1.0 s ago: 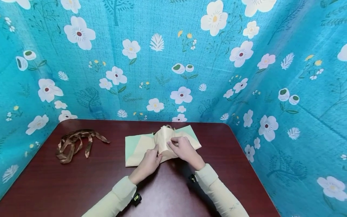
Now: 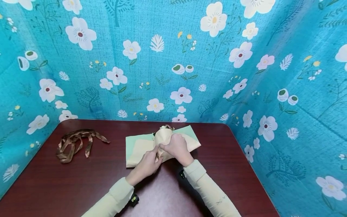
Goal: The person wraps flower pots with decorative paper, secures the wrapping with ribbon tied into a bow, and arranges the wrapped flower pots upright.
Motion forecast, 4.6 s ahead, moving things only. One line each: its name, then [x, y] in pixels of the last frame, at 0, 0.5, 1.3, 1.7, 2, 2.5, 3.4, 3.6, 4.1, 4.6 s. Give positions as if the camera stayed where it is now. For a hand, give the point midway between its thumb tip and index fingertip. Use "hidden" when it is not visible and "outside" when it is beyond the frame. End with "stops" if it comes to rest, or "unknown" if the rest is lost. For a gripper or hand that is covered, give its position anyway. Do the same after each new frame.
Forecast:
left hand: [164, 152] [144, 149] [131, 152] [135, 153] [137, 155] [137, 149] [154, 149] [153, 148] [155, 147] [157, 147]

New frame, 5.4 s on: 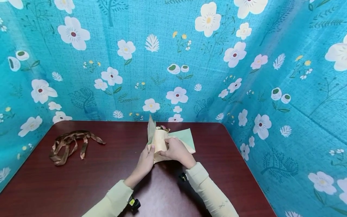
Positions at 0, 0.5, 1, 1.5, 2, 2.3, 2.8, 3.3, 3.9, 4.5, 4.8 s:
flower pot in cream and green wrapping paper: [162, 143] [162, 142] [161, 141] [161, 142] [162, 142] [163, 142] [165, 143] [166, 144] stops
left hand: [156, 143] [162, 142] [161, 143] [164, 148] [165, 148] [166, 149] [168, 150] [170, 150] [174, 152] stops
right hand: [165, 152] [164, 152] [164, 153] [165, 154] [174, 149] [182, 144] [188, 145] stops

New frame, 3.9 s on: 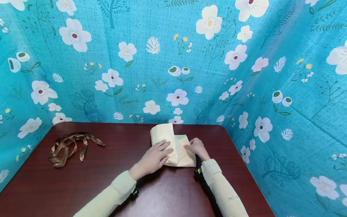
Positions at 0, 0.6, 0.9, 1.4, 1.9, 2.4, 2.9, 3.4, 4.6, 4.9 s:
right hand: [191, 147] [189, 148] [189, 146] [188, 146] [189, 147] [188, 146] [183, 144] [181, 151] [179, 143] [179, 140]

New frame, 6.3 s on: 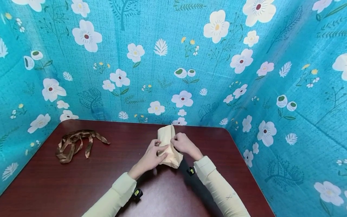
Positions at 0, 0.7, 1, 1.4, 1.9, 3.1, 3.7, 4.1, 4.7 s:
left hand: [171, 150] [169, 149] [169, 150] [167, 151] [167, 151] [166, 154] [166, 154] [164, 154] [163, 154]
right hand: [178, 143] [173, 144] [171, 147] [173, 152] [172, 153] [170, 149] [169, 149] [165, 151] [165, 151]

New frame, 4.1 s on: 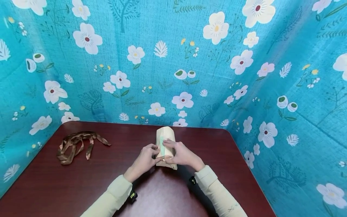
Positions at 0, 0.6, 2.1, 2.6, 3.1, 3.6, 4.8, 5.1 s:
brown satin ribbon: [76, 142] [76, 142] [77, 145] [101, 142] [99, 139] [102, 140] [124, 140] [124, 140]
left hand: [165, 155] [164, 155] [118, 139] [157, 123] [138, 133] [139, 131] [164, 150] [167, 155]

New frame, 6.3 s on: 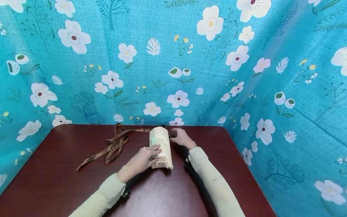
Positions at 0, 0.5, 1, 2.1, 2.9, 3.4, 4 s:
brown satin ribbon: [118, 142] [118, 142] [125, 141] [128, 140] stops
right hand: [174, 135] [188, 139] [212, 137] [204, 138] [167, 152] [164, 152] [164, 150]

